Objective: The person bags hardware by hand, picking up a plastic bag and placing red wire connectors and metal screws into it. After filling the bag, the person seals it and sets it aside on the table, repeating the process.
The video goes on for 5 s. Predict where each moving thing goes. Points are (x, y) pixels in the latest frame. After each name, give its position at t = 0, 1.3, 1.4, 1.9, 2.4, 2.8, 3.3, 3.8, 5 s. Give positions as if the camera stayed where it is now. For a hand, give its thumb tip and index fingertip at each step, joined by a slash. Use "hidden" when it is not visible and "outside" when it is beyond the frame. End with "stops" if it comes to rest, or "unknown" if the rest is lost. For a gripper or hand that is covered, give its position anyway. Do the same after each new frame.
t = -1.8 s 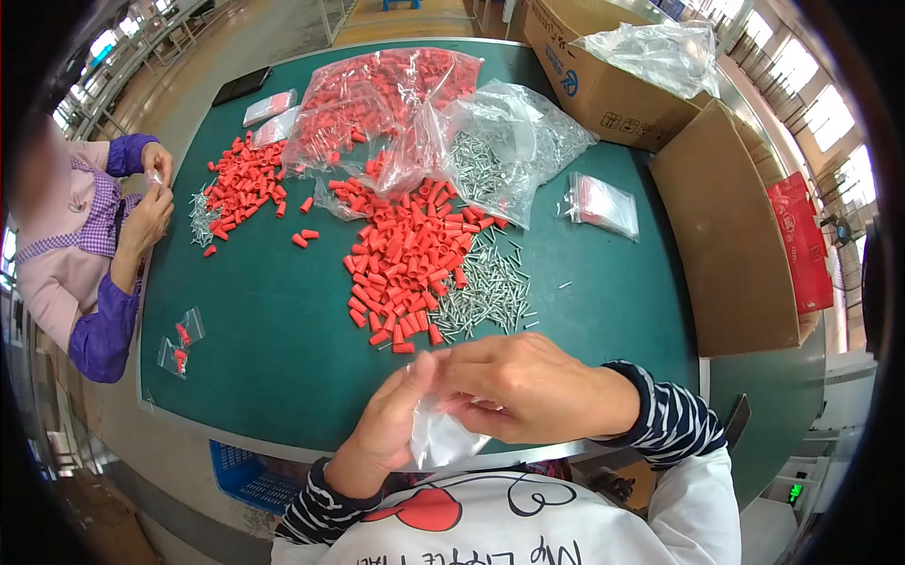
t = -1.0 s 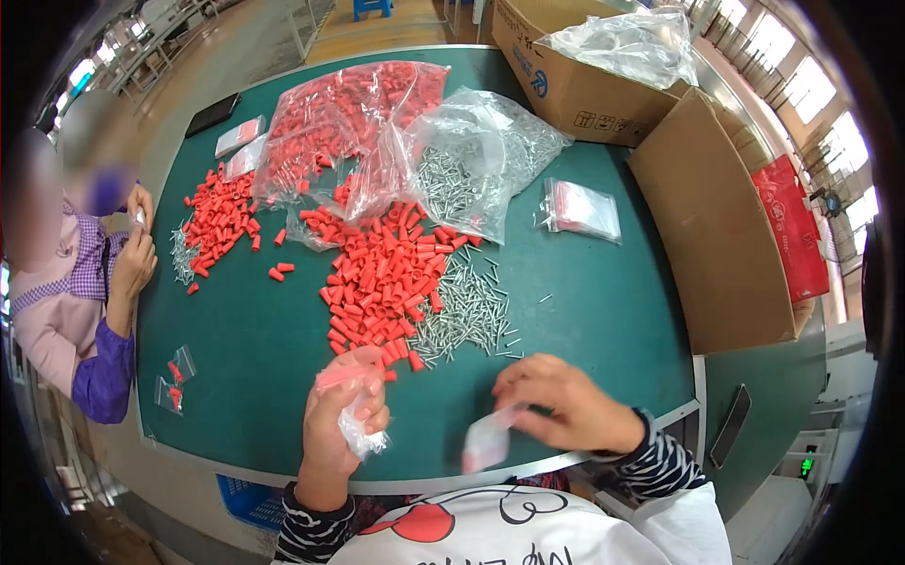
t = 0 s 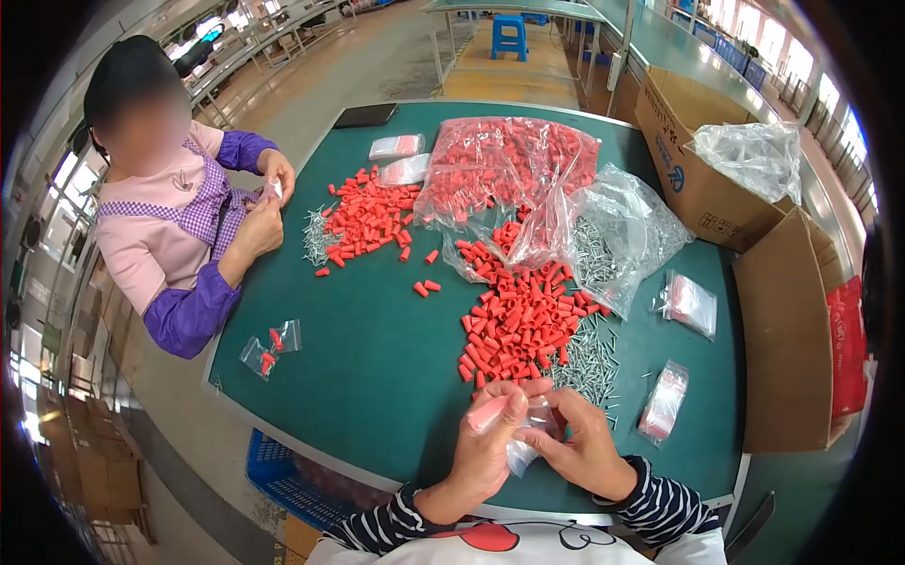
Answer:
bundle of small clear zip bags: (502, 428) (500, 449) (503, 453) (495, 454) (484, 449) (488, 453) (488, 459) (428, 500) (494, 479)
small clear zip bag: (537, 420) (535, 409) (536, 411) (531, 409) (524, 414) (524, 417) (519, 426) (430, 460) (525, 472)
left hand: (515, 396)/(520, 393) (541, 433)/(527, 427) (540, 438)/(530, 430) (532, 442)/(529, 430) (522, 437)/(516, 434) (530, 443)/(528, 437) (527, 453)/(521, 443) (433, 483)/(419, 482) (530, 495)/(534, 452)
right hand: (526, 428)/(535, 419) (552, 433)/(551, 424) (549, 436)/(547, 429) (549, 434)/(548, 423) (545, 440)/(556, 433) (542, 440)/(554, 436) (528, 452)/(535, 440) (469, 486)/(438, 475) (548, 491)/(533, 477)

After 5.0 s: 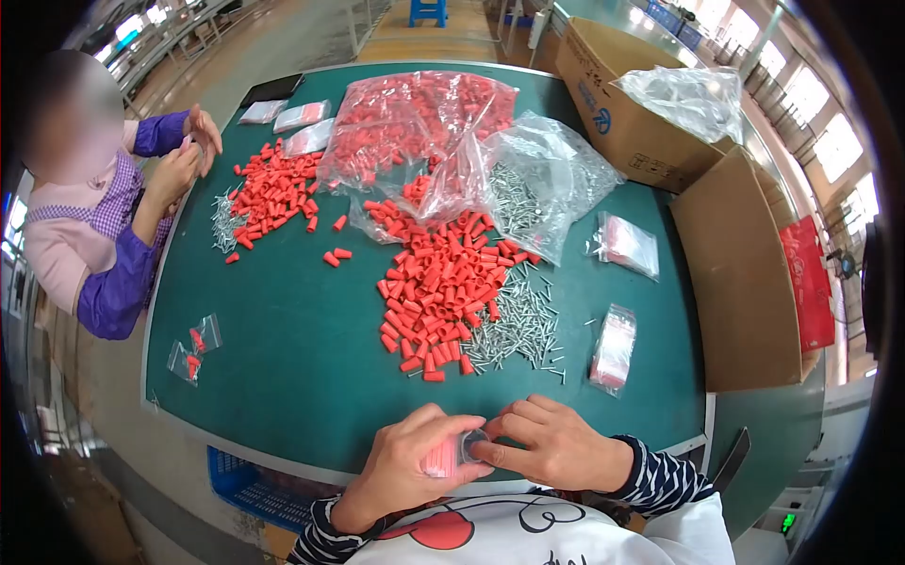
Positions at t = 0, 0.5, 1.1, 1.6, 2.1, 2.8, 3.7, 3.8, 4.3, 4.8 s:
bundle of small clear zip bags: (440, 458) (424, 424) (422, 418) (421, 419) (407, 423) (409, 421) (374, 423) (372, 426) (384, 446) (265, 457)
small clear zip bag: (472, 445) (454, 412) (446, 404) (445, 407) (433, 408) (434, 405) (439, 401) (435, 404) (429, 422) (284, 391)
pinch of metal screws: hidden hidden (472, 375) (442, 403) hidden hidden hidden hidden hidden hidden
pair of red wire connectors: hidden hidden hidden hidden hidden (433, 401) (440, 407) (437, 408) (359, 405) (290, 397)
left hand: (484, 469)/(478, 422) (469, 435)/(451, 390) (466, 427)/(440, 383) (463, 424)/(437, 381) (452, 430)/(424, 387) (456, 427)/(423, 383) (413, 405)/(407, 402) (413, 406)/(407, 405) (429, 430)/(413, 421) (244, 423)/(251, 397)
right hand: (503, 462)/(483, 449) (485, 365)/(487, 354) (479, 385)/(478, 375) (455, 413)/(450, 393) (448, 370)/(440, 352) (460, 415)/(448, 388) (456, 398)/(450, 387) (454, 398)/(450, 391) (439, 423)/(435, 418) (431, 424)/(427, 412)

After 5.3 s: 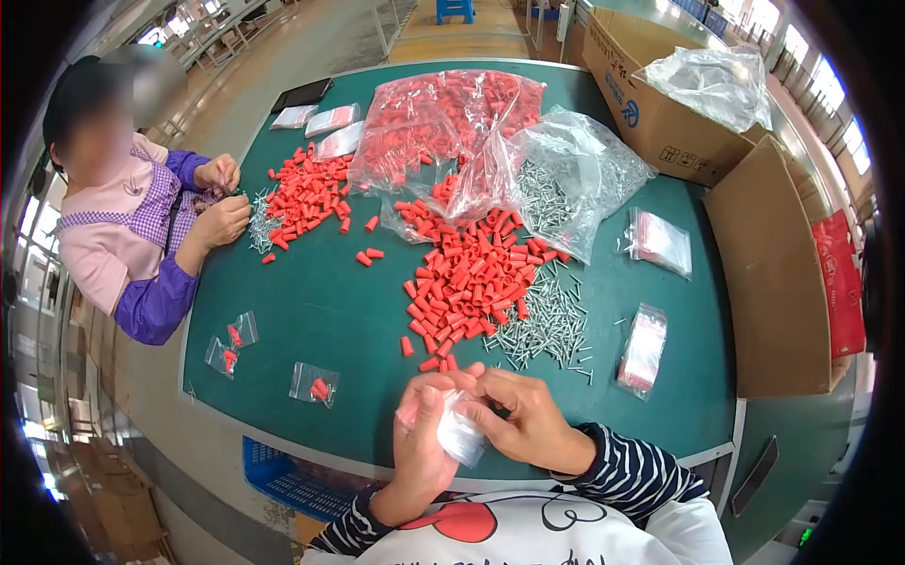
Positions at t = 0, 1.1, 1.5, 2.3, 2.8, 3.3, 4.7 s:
bundle of small clear zip bags: (441, 421) (417, 426) (429, 430) (416, 433) (404, 426) (409, 428) (433, 447)
small clear zip bag: (464, 428) (460, 392) (470, 396) (463, 387) (438, 382) (461, 396) (467, 432)
left hand: (426, 392)/(449, 386) (468, 411)/(450, 407) (477, 423)/(462, 415) (466, 421)/(459, 415) (446, 412)/(438, 411) (456, 417)/(448, 417) (480, 455)/(466, 411)
right hand: (461, 412)/(464, 399) (476, 409)/(478, 400) (476, 415)/(473, 406) (480, 417)/(486, 407) (481, 414)/(491, 408) (479, 414)/(485, 407) (496, 384)/(513, 374)

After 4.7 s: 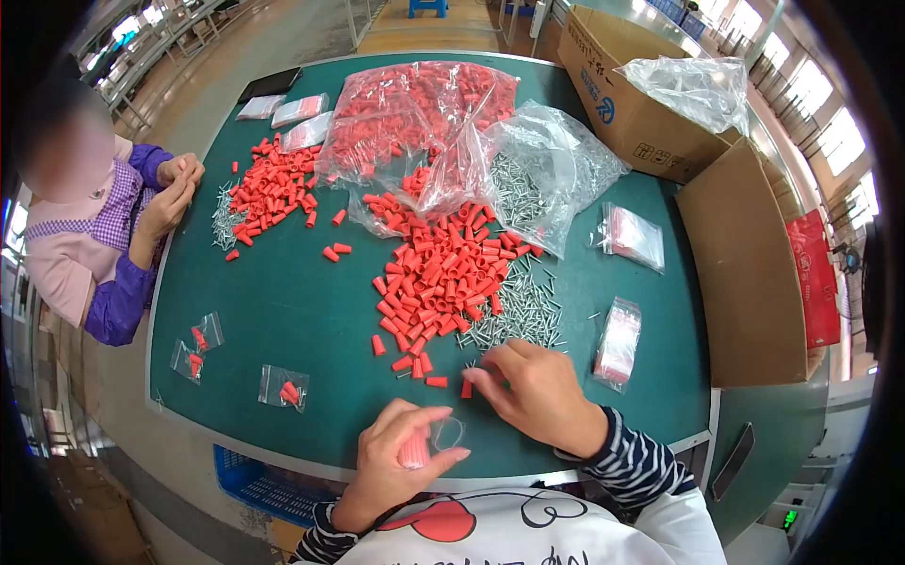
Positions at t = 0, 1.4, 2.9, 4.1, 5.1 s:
bundle of small clear zip bags: (413, 449) (370, 447) (400, 422) (392, 444) (400, 433)
small clear zip bag: (447, 432) (403, 429) (431, 413) (446, 420) (271, 369)
pair of red wire connectors: hidden hidden (435, 417) hidden (279, 367)
left hand: (462, 455)/(445, 412) (423, 454)/(396, 408) (463, 435)/(412, 390) (438, 429)/(431, 418) (384, 409)/(412, 382)
right hand: (474, 382)/(491, 372) (455, 419)/(453, 404) (451, 433)/(440, 405) (453, 424)/(452, 417) (417, 429)/(416, 401)

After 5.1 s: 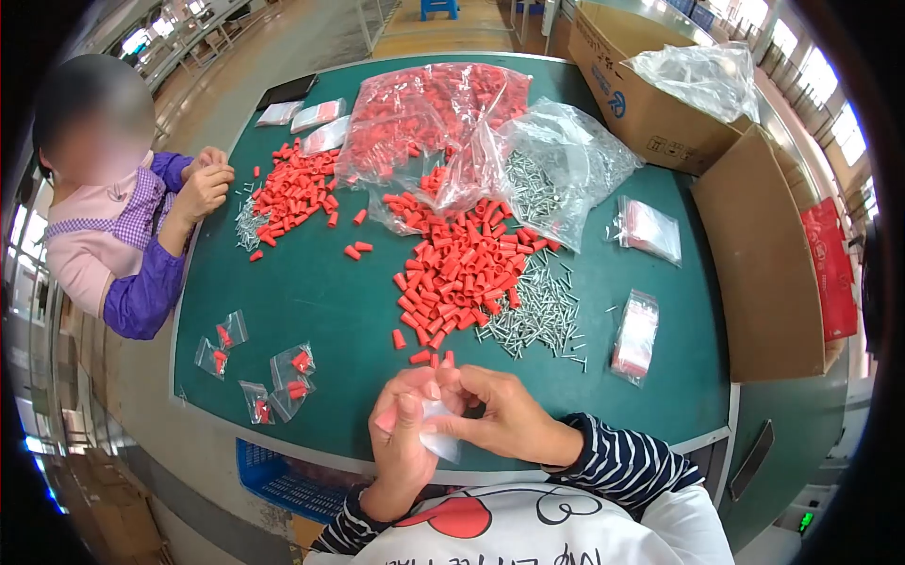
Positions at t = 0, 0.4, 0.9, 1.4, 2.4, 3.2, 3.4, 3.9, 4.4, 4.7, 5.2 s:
bundle of small clear zip bags: (417, 422) (399, 405) (413, 418) (403, 428) (420, 439) (433, 438) (429, 436) (436, 439) (418, 429) (422, 428) (419, 438)
small clear zip bag: (443, 428) (458, 389) (468, 412) (451, 390) (453, 396) (458, 396) (454, 393) (459, 395) (471, 386) (464, 386) (461, 413)
left hand: (401, 398)/(430, 373) (385, 368)/(399, 348) (455, 404)/(458, 388) (457, 411)/(435, 410) (464, 422)/(450, 418) (466, 424)/(458, 414) (468, 420)/(455, 412) (460, 425)/(454, 412) (454, 409)/(454, 397) (450, 405)/(446, 400) (451, 427)/(444, 419)
right hand: (434, 419)/(434, 392) (462, 386)/(456, 384) (463, 405)/(462, 399) (459, 411)/(461, 399) (467, 414)/(468, 403) (481, 413)/(477, 405) (479, 414)/(476, 404) (476, 418)/(478, 409) (480, 418)/(483, 412) (478, 417)/(484, 410) (490, 448)/(469, 429)

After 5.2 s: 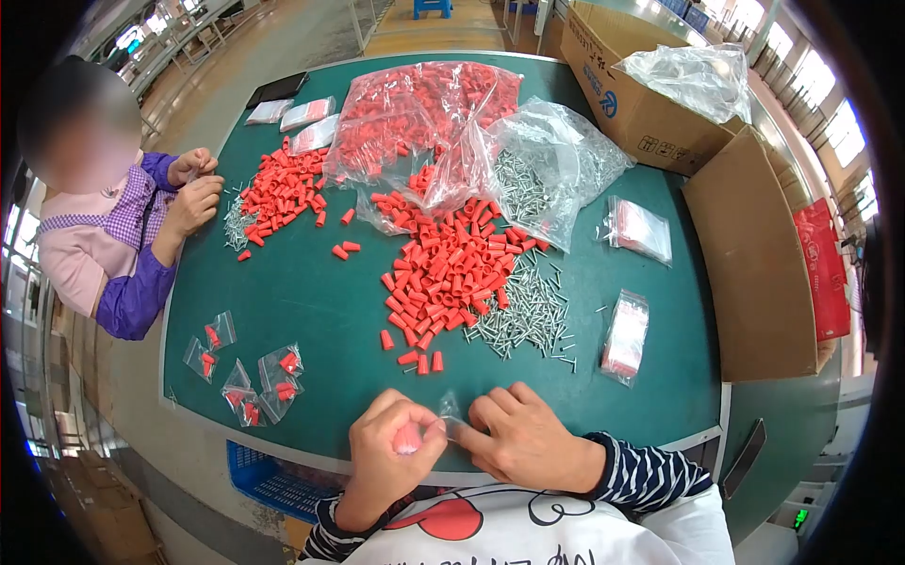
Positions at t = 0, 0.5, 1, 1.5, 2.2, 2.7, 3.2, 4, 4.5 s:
bundle of small clear zip bags: (407, 439) (440, 453) (428, 426) (427, 420) (420, 421) (391, 433) (385, 436) (393, 428) (390, 429)
small clear zip bag: (450, 414) (472, 441) (463, 417) (463, 411) (453, 409) (421, 419) (415, 421) (421, 413) (418, 414)
pair of red wire connectors: hidden hidden hidden hidden hidden hidden hidden (426, 404) (448, 382)
left hand: (439, 428)/(433, 420) (484, 461)/(482, 419) (467, 438)/(457, 404) (471, 430)/(456, 397) (463, 425)/(444, 393) (436, 437)/(410, 403) (429, 441)/(403, 407) (436, 430)/(409, 399) (437, 434)/(408, 397)
right hand: (479, 449)/(458, 431) (502, 459)/(480, 447) (505, 351)/(502, 341) (511, 337)/(508, 334) (472, 385)/(462, 365) (455, 362)/(455, 352) (437, 378)/(409, 366) (441, 409)/(426, 396) (459, 381)/(446, 367)

